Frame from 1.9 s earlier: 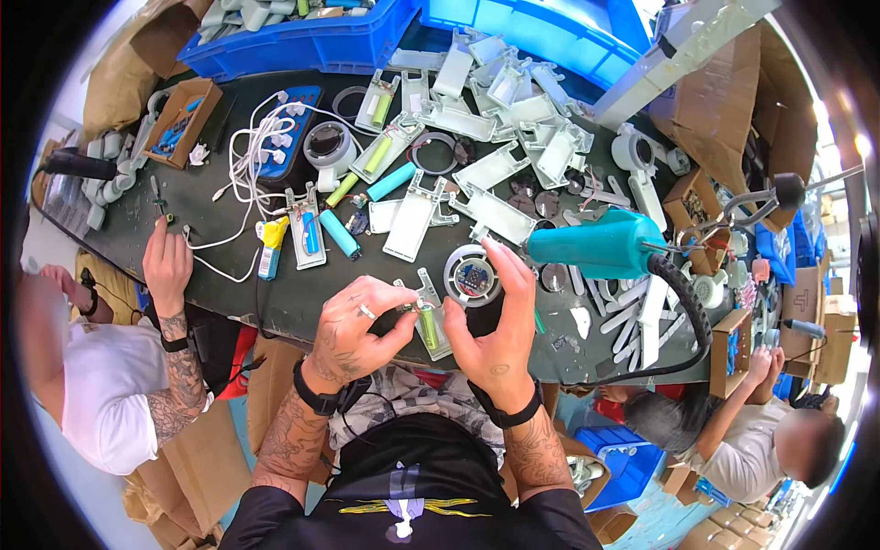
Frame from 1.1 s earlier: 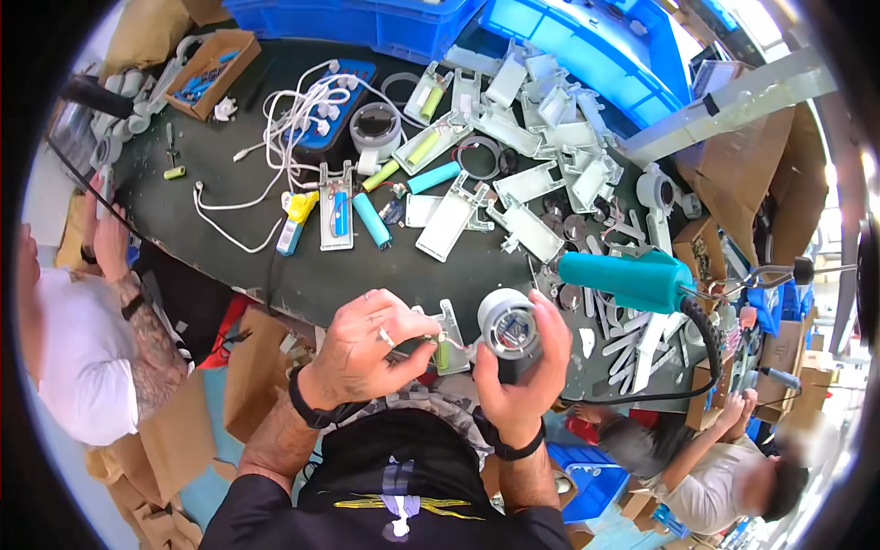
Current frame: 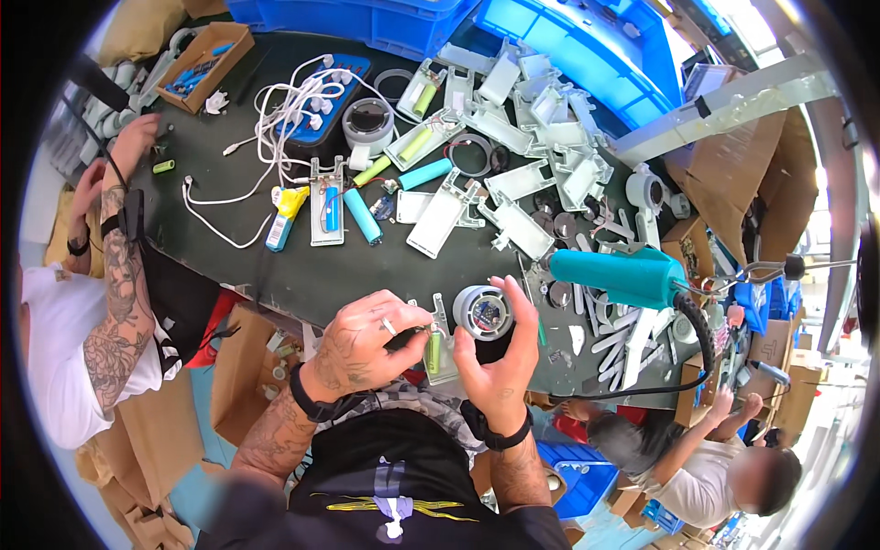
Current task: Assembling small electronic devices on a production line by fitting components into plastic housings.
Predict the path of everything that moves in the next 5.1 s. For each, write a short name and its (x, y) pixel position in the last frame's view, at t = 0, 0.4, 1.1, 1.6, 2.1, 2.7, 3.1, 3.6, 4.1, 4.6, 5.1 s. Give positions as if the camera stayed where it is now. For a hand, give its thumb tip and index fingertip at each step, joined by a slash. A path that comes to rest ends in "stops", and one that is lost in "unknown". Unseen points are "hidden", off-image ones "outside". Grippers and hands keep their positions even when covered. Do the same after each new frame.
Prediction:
white handle housing with green battery: (436, 346) (436, 346) (436, 348) (436, 348) (430, 326) stops
teal battery with red lead: (362, 216) (362, 216) (362, 216) (362, 216) (362, 216) (362, 216) (362, 216) (394, 237) (395, 259) stops
small circuit board with red lead: hidden hidden hidden hidden hidden hidden hidden (394, 266) (416, 293) stops
left hand: (421, 334)/(427, 320) (422, 334)/(430, 317) (423, 336)/(430, 316) (421, 331)/(432, 317) (408, 314)/(418, 299) (384, 199)/(387, 179) (337, 170)/(340, 167) (382, 264)/(372, 244) (398, 292)/(396, 277) (399, 295)/(399, 284) (401, 301)/(406, 281)
right hand: (463, 331)/(510, 279) (467, 330)/(501, 291) (448, 332)/(451, 322) (446, 332)/(453, 329) (458, 335)/(462, 331) (455, 331)/(461, 327) (455, 322)/(464, 320) (451, 300)/(457, 298) (432, 305)/(438, 300) (435, 305)/(439, 303) (439, 312)/(464, 282)

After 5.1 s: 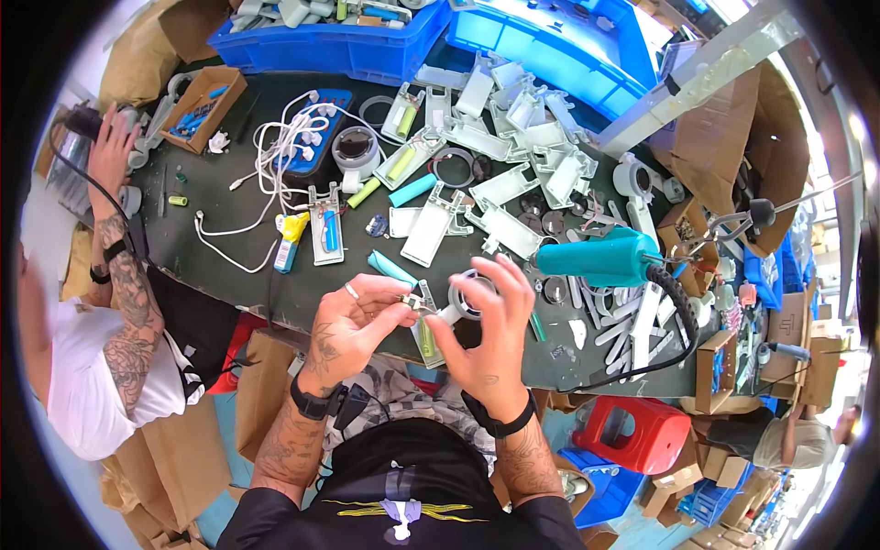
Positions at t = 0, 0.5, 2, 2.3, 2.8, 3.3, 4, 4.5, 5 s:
round white fan head with display: (472, 293) (472, 293) (476, 299) (477, 298) (479, 297) (478, 296) (478, 295) (483, 278) (483, 278)
small circuit board with red lead: (413, 302) (410, 309) (401, 318) (401, 318) (401, 313) (400, 314) (403, 312) (411, 294) (413, 285)
left hand: (402, 310)/(405, 290) (404, 321)/(409, 293) (402, 328)/(404, 308) (402, 327)/(406, 308) (401, 324)/(404, 304) (401, 323)/(403, 303) (402, 322)/(404, 301) (400, 297)/(403, 280) (401, 288)/(401, 274)
right hand: (438, 317)/(456, 285) (455, 318)/(501, 261) (450, 325)/(487, 271) (451, 325)/(486, 270) (452, 323)/(489, 269) (452, 322)/(488, 267) (450, 322)/(487, 267) (452, 301)/(458, 272) (424, 294)/(429, 289)

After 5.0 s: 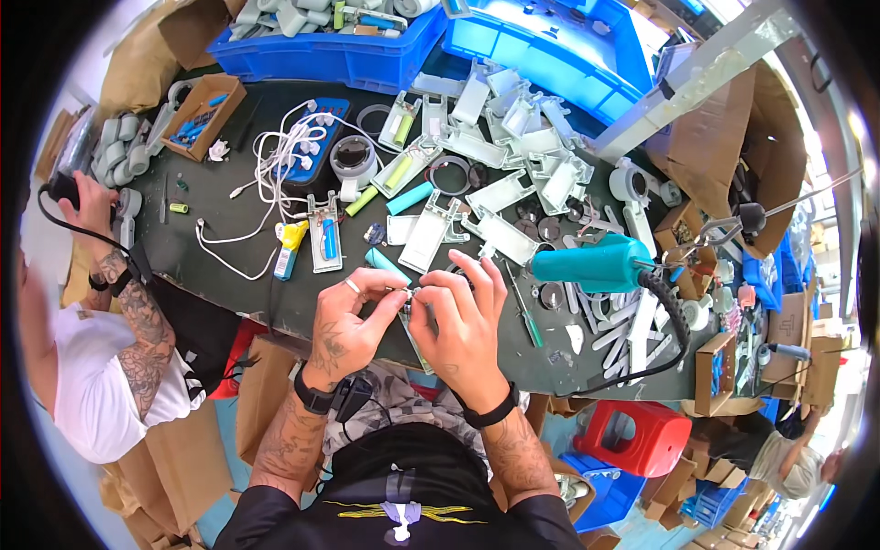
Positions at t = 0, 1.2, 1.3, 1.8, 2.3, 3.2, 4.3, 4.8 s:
teal battery with red lead: (385, 265) (367, 259) stops
small circuit board with red lead: (410, 293) (407, 317) (406, 321) (414, 320) (414, 319) hidden hidden (385, 299)
left hand: (398, 296)/(399, 283) (403, 320)/(408, 305) (402, 321)/(408, 307) (405, 323)/(413, 311) (404, 323)/(412, 312) (410, 331)/(420, 314) (407, 328)/(411, 315) (380, 312)/(379, 299)
right hand: (421, 302)/(425, 297) (413, 331)/(420, 320) (415, 329)/(419, 320) (423, 328)/(426, 324) (424, 332)/(424, 328) (429, 331)/(432, 330) (423, 330)/(427, 320) (416, 328)/(415, 313)

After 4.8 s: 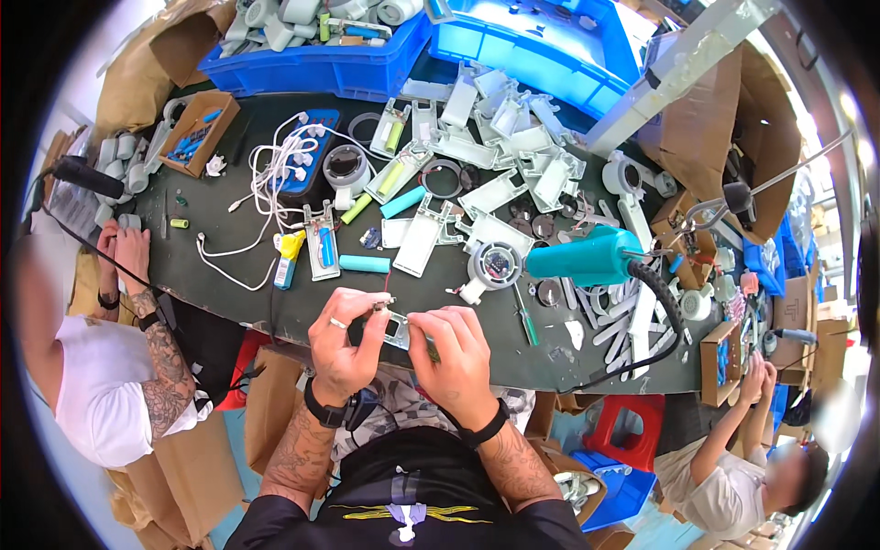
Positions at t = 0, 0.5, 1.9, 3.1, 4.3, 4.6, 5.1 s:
white handle housing with green battery: (410, 337) (402, 338) (446, 369) (426, 336) (434, 344) (435, 343) (435, 314)
small green circuit board: hidden hidden hidden (389, 305) (417, 326) (416, 327) (404, 317)
left hand: (383, 317)/(380, 304) (401, 355)/(396, 311) (186, 162)/(178, 163) (379, 312)/(371, 289) (405, 335)/(412, 324) (405, 333)/(414, 322) (391, 321)/(395, 304)
right hand: (418, 331)/(417, 316) (413, 367)/(420, 353) (527, 387)/(528, 372) (423, 332)/(421, 324) (424, 337)/(434, 329) (422, 338)/(431, 330) (447, 327)/(453, 311)

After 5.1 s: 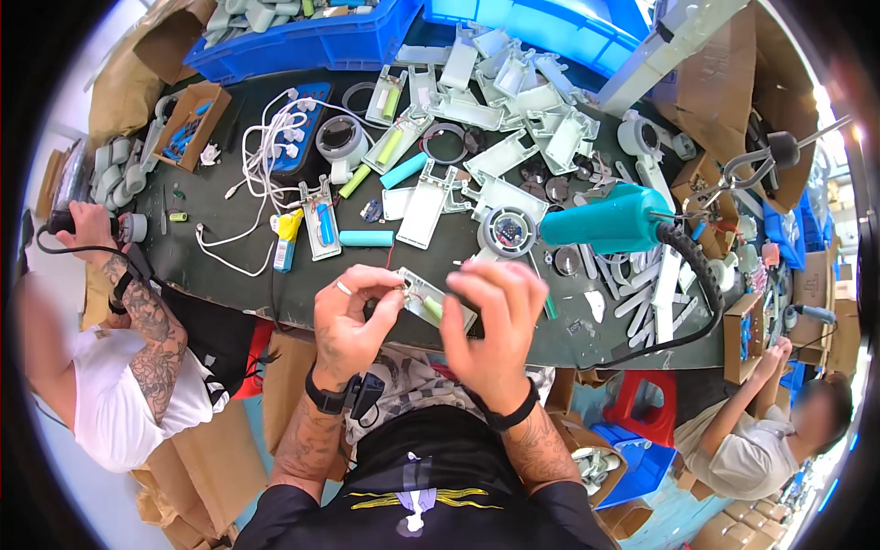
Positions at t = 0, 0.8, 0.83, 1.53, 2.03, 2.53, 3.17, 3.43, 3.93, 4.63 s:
small green circuit board: (407, 291) (411, 285) (411, 284) (418, 291) (417, 291) (418, 291) (419, 289) (417, 290) (416, 290) (424, 305)
right hand: (453, 300)/(458, 281) (448, 296)/(450, 290) (446, 296)/(449, 291) (438, 298)/(444, 290) (435, 300)/(442, 292) (437, 298)/(446, 293) (442, 297)/(448, 293) (439, 298)/(446, 292) (437, 298)/(445, 292) (462, 290)/(483, 227)

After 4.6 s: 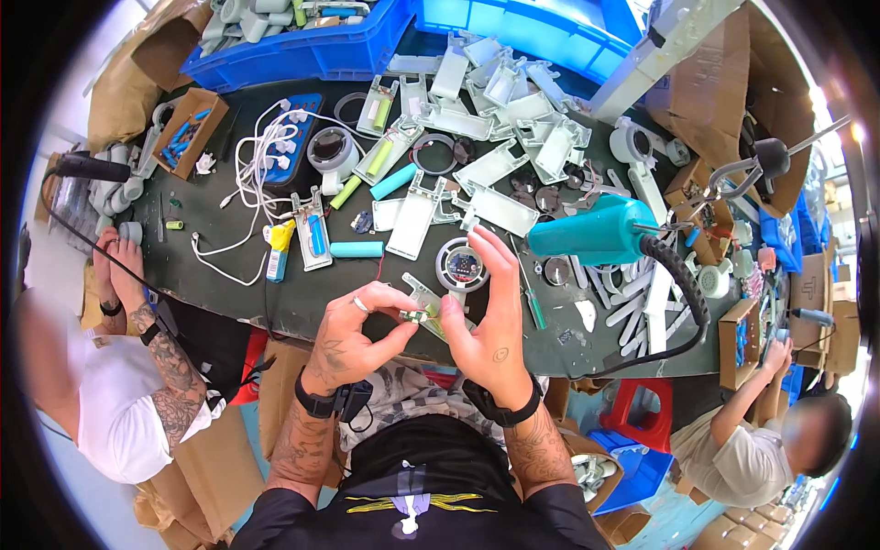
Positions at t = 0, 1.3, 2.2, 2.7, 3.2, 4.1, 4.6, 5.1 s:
round white fan head with display: (462, 265) (459, 268) (463, 282) (449, 309) (449, 306) (468, 299) (490, 309) (451, 373)
white handle housing with green battery: (428, 308) (428, 308) (428, 308) (428, 308) (428, 308) (428, 308) (434, 325) (409, 387)
small green circuit board: (414, 316) (415, 315) (406, 327) hidden hidden (413, 323) (435, 315) hidden
left hand: (409, 325)/(411, 300) (412, 326)/(409, 306) (409, 337)/(401, 312) (374, 364)/(368, 340) (388, 375)/(372, 349) (412, 332)/(406, 308) (434, 338)/(426, 301) (419, 387)/(405, 362)
right hand: (451, 301)/(471, 239) (451, 298)/(480, 237) (451, 313)/(492, 257) (425, 360)/(467, 296) (423, 369)/(474, 306) (450, 322)/(513, 246) (483, 320)/(528, 250) (438, 376)/(479, 316)

